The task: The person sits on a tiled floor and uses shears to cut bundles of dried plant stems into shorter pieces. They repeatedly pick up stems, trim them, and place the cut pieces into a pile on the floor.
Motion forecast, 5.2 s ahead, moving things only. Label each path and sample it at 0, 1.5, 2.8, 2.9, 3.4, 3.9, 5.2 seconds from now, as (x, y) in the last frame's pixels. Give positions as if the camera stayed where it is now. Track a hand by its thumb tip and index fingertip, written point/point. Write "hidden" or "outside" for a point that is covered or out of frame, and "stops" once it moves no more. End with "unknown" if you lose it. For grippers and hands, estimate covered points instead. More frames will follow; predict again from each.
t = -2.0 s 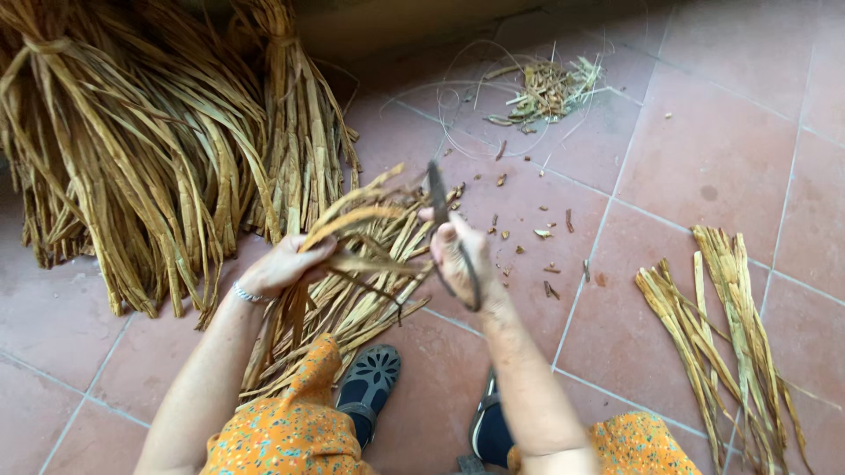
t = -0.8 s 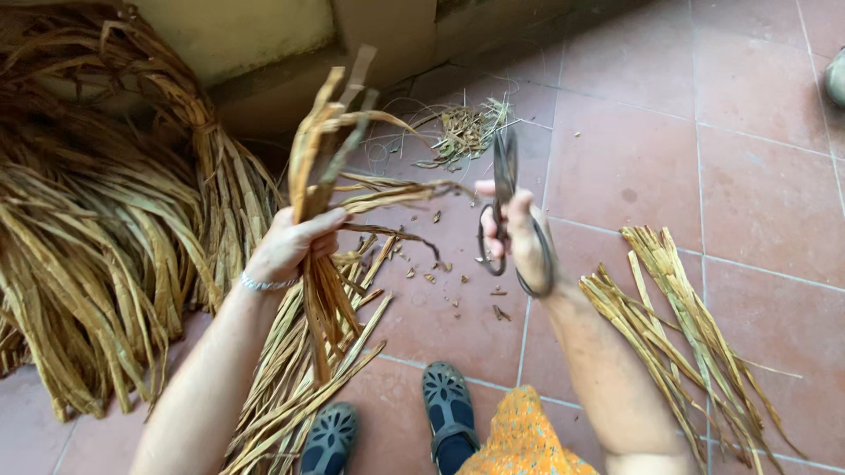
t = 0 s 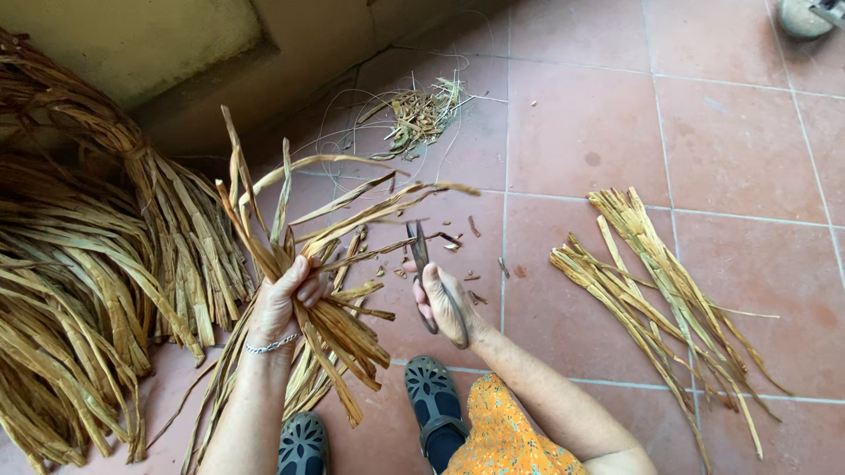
black metal shears: (429, 280) (442, 296) (486, 360) (507, 363) (507, 363) (507, 363) (438, 328)
bundle of dried plant stems: (301, 270) (282, 333) (426, 295) (468, 307) (626, 312) (664, 327) (606, 306)
left hand: (300, 259)/(315, 266) (264, 304)/(286, 309) (405, 313)/(407, 282) (422, 324)/(433, 283) (487, 330)/(516, 288) (350, 338)/(340, 291) (325, 295)/(319, 284)
right hand: (431, 270)/(406, 272) (428, 292)/(415, 273) (431, 336)/(424, 311) (442, 337)/(434, 306) (615, 292)/(613, 284) (692, 308)/(688, 305) (456, 343)/(458, 312)

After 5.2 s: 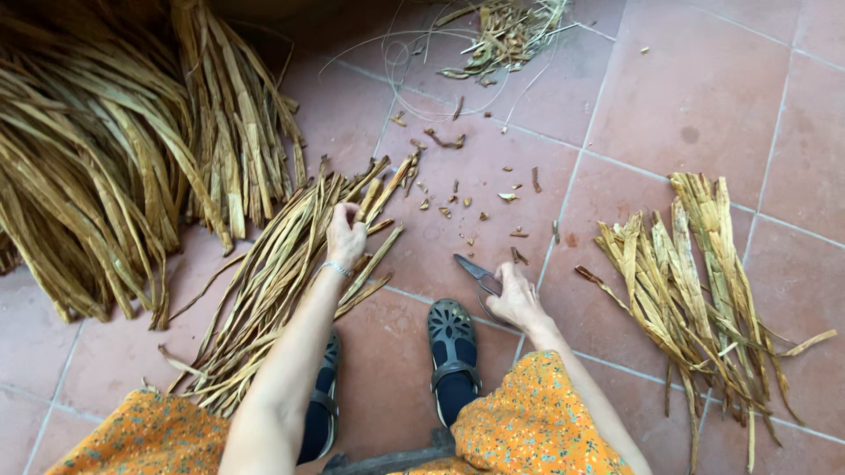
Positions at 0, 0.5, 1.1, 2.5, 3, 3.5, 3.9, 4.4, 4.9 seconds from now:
black metal shears: (486, 281) (466, 262) (467, 280) (465, 262) (473, 289) (479, 271) (471, 266) (450, 236) (448, 250)
bundle of dried plant stems: (359, 218) (404, 230) (407, 242) (343, 244) (405, 254) (339, 217) (350, 284) (366, 201) (370, 181)
left hand: (362, 214)/(358, 201) (418, 211)/(426, 202) (428, 221)/(432, 222) (379, 231)/(374, 221) (424, 231)/(428, 235) (364, 212)/(360, 198) (384, 276)/(386, 271) (401, 197)/(394, 163) (405, 162)/(400, 152)
right hand: (487, 294)/(497, 264) (439, 264)/(457, 227) (430, 270)/(453, 228) (459, 251)/(455, 243) (447, 272)/(456, 231) (469, 262)/(465, 234) (471, 262)/(464, 241) (472, 217)/(456, 218) unknown

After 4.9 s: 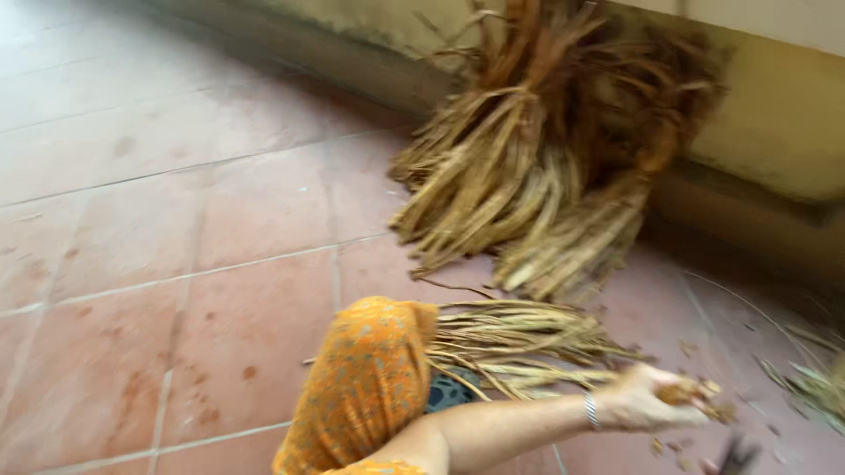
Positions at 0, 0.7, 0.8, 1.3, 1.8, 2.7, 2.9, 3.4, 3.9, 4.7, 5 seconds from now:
bundle of dried plant stems: (647, 392) (613, 454) (611, 457) (552, 369) (532, 398) (589, 465) (580, 455) (536, 379) (565, 416) outside outside
left hand: (702, 421)/(698, 406) outside outside (580, 365)/(583, 360) (566, 416)/(572, 414) outside (618, 468)/(611, 464) (563, 384)/(561, 376) (590, 432)/(589, 426) outside outside

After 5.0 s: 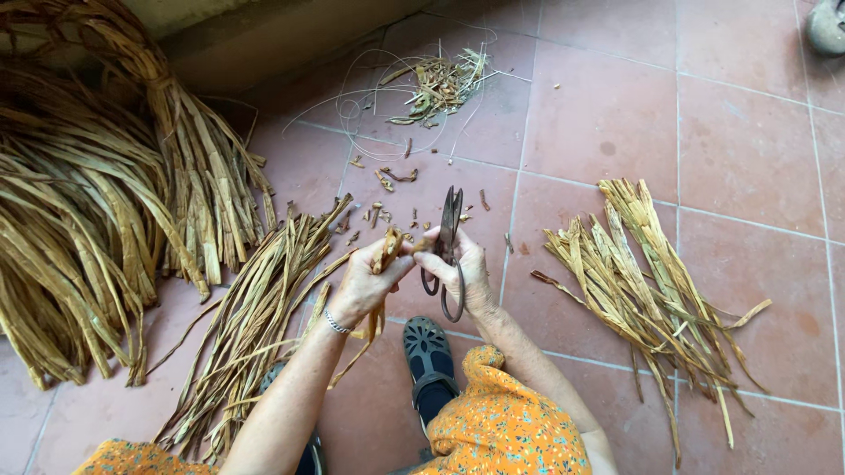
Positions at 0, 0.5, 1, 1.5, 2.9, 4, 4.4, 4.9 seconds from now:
black metal shears: (448, 251) (426, 278) (419, 277) (449, 266) (420, 278) (452, 264) (465, 269) (467, 268)
bundle of dried plant stems: (383, 268) (371, 273) (372, 273) (308, 264) (329, 263) (322, 295) (351, 330) (347, 345)
left hand: (411, 258)/(413, 252) (392, 242)/(392, 253) (392, 249)/(389, 255) (327, 227)/(322, 220) (347, 249)/(345, 248) (371, 284)/(371, 278) (403, 319)/(405, 313) (419, 354)/(402, 325)
right hand: (422, 255)/(427, 239) (409, 271)/(408, 251) (406, 274)/(412, 260) (446, 248)/(429, 261) (406, 269)/(402, 259) (446, 249)/(433, 259) (461, 249)/(445, 260) (465, 250)/(449, 261)

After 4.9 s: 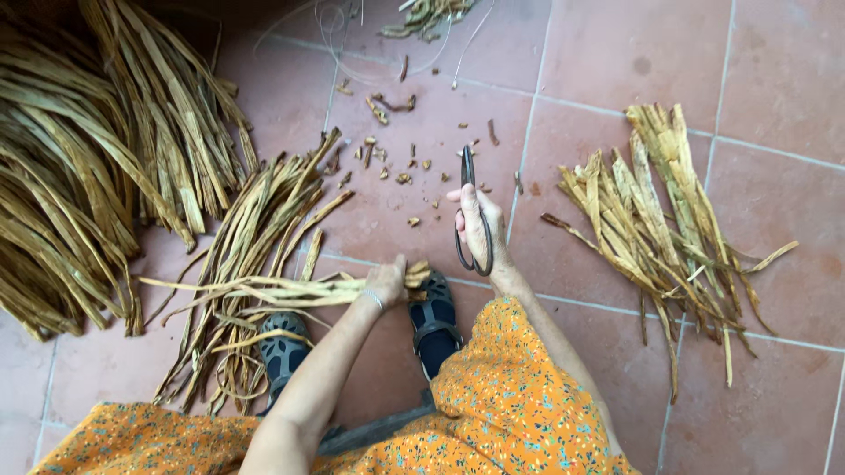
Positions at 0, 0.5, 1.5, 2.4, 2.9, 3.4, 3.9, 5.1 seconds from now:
black metal shears: (471, 208) (464, 205) (390, 171) (387, 186) (385, 177) (414, 145) (424, 142) (416, 179)
bundle of dried plant stems: (346, 288) (347, 264) (298, 174) (308, 177) (319, 181) (334, 192) (341, 200) (323, 182)
left hand: (420, 296)/(403, 267) (397, 248)/(388, 236) (305, 131)/(304, 113) (314, 133)/(315, 118) (330, 141)/(325, 119) (362, 177)/(355, 141) (378, 198)/(362, 148) (338, 148)/(340, 145)
right hand: (469, 189)/(451, 200) (455, 187)/(441, 190) (344, 166)/(354, 129) (346, 171)/(352, 140) (351, 165)/(364, 146) (377, 146)/(380, 141) (380, 140)/(379, 133) (380, 174)/(388, 148)

